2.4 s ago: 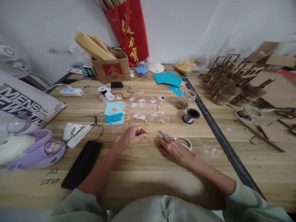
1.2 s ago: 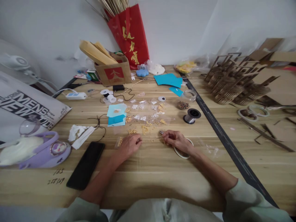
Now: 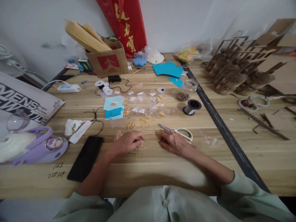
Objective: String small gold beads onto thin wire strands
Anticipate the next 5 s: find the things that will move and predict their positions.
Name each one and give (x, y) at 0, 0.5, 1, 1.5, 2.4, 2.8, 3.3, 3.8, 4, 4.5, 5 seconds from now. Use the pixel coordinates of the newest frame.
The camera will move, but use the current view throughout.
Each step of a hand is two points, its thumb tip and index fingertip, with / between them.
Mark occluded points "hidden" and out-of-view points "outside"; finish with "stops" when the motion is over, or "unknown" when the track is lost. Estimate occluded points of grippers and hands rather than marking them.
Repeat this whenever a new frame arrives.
left hand: (142, 142)/(143, 142) (150, 136)/(150, 136) (151, 131)/(151, 133) (146, 134)/(146, 136) (142, 146)/(142, 149) (143, 149)/(144, 151) (141, 151)/(144, 147) (139, 151)/(143, 146) (138, 150)/(142, 147) (145, 145)/(151, 139) (155, 145)/(159, 136)
right hand: (162, 142)/(162, 142) (163, 141)/(163, 142) (165, 142)/(166, 143) (172, 148)/(166, 146) (172, 154)/(165, 148) (171, 155)/(165, 149) (164, 154)/(162, 142) (160, 151)/(159, 137) (160, 150)/(160, 137) (160, 153)/(160, 140) (161, 154)/(159, 141)

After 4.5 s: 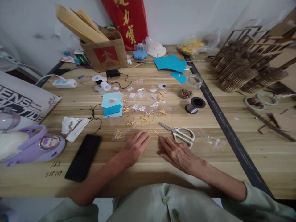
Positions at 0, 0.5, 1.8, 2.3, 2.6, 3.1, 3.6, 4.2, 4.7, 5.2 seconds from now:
left hand: (145, 145)/(151, 139) (155, 145)/(159, 136) (143, 146)/(142, 148) (142, 147)/(142, 148) (141, 146)/(141, 148) (139, 147)/(138, 149) (136, 145)/(136, 148) (138, 147)/(138, 148) (140, 147)/(140, 148) (138, 146)/(137, 148)
right hand: (160, 153)/(160, 139) (161, 155)/(160, 141) (150, 158)/(146, 139) (148, 154)/(143, 138) stops

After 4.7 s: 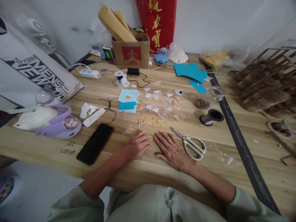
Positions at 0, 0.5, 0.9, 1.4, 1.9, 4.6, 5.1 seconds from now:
left hand: (150, 145)/(149, 147) (148, 144)/(146, 146) (147, 145)/(145, 147) (145, 145)/(143, 148) (146, 141)/(140, 144) (151, 151)/(151, 153) (158, 156)/(158, 158)
right hand: (156, 155)/(153, 138) (156, 155)/(154, 138) (156, 155)/(154, 138) (157, 154)/(154, 137) (165, 152)/(163, 148) unknown

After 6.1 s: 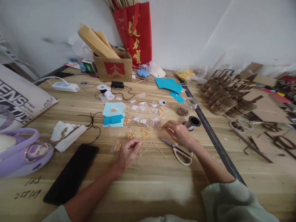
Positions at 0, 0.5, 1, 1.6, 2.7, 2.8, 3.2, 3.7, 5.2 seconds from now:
left hand: (141, 143)/(140, 150) (145, 146)/(144, 152) (147, 150)/(144, 156) (145, 149)/(136, 155) (144, 147)/(135, 154) (142, 145)/(134, 153) (129, 131)/(129, 135) (126, 130)/(126, 129) (128, 130)/(128, 129)
right hand: (166, 129)/(162, 129) (165, 142)/(165, 140) (168, 140)/(167, 137) (169, 140)/(169, 139) (160, 133)/(159, 135) (159, 134)/(159, 135) (157, 139)/(157, 140) (149, 159)/(154, 159) (168, 127)/(167, 124)

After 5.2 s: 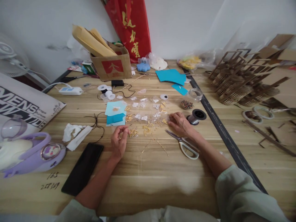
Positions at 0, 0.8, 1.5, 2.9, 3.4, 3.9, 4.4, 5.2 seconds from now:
small clear bag of gold beads: (166, 121) (166, 121) (166, 121) (168, 122) (167, 119) (163, 120) (154, 131) (152, 133)
left hand: (127, 129)/(128, 128) (129, 130)/(129, 129) (130, 131)/(130, 129) (131, 130)/(131, 129) (137, 132)/(138, 129) (150, 136)/(151, 133) (155, 133)/(153, 135) (152, 134)/(149, 135)
right hand: (170, 123)/(169, 120) (168, 122)/(169, 120) (168, 124)/(169, 118) (172, 124)/(174, 120) (172, 120)/(172, 121) (169, 120)/(167, 122) (161, 131)/(158, 133) (158, 132)/(157, 134)

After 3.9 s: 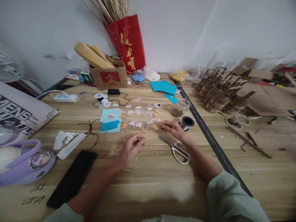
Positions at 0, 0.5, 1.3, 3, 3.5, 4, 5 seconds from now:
small clear bag of gold beads: (155, 126) (147, 137) (145, 139) (161, 127) stops
left hand: (144, 141)/(145, 139) (148, 139)/(147, 140) (146, 140)/(143, 141) (107, 114)/(107, 112) (106, 118)/(101, 119) (107, 117)/(104, 117) (104, 115)/(98, 107)
right hand: (161, 126)/(160, 129) (153, 137)/(151, 139) (151, 138)/(150, 140) (165, 125)/(164, 125) stops

